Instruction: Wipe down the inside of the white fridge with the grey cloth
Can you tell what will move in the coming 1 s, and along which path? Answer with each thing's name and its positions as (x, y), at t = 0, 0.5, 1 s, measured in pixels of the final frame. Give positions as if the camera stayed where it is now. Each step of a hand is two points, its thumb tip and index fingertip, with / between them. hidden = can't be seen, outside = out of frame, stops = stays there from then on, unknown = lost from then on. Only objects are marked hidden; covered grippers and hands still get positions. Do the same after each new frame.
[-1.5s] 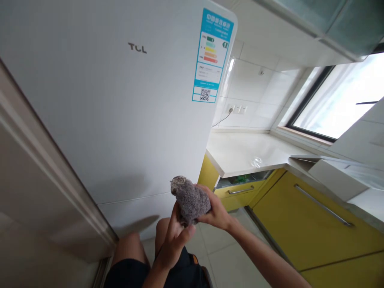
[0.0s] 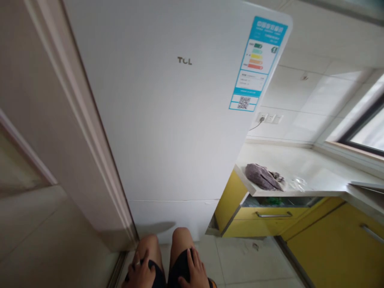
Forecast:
right hand: (181, 283)/(186, 251) (185, 270)/(190, 247) (185, 270)/(190, 248)

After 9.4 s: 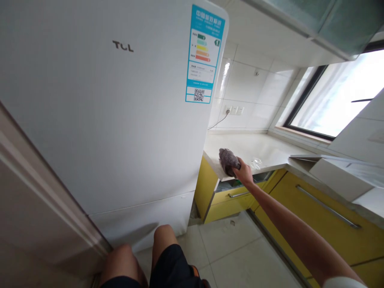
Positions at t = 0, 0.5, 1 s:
grey cloth: (229, 162) (194, 190) (114, 248)
right hand: (234, 166)/(234, 157) (204, 199)/(201, 183) (130, 286)/(120, 243)

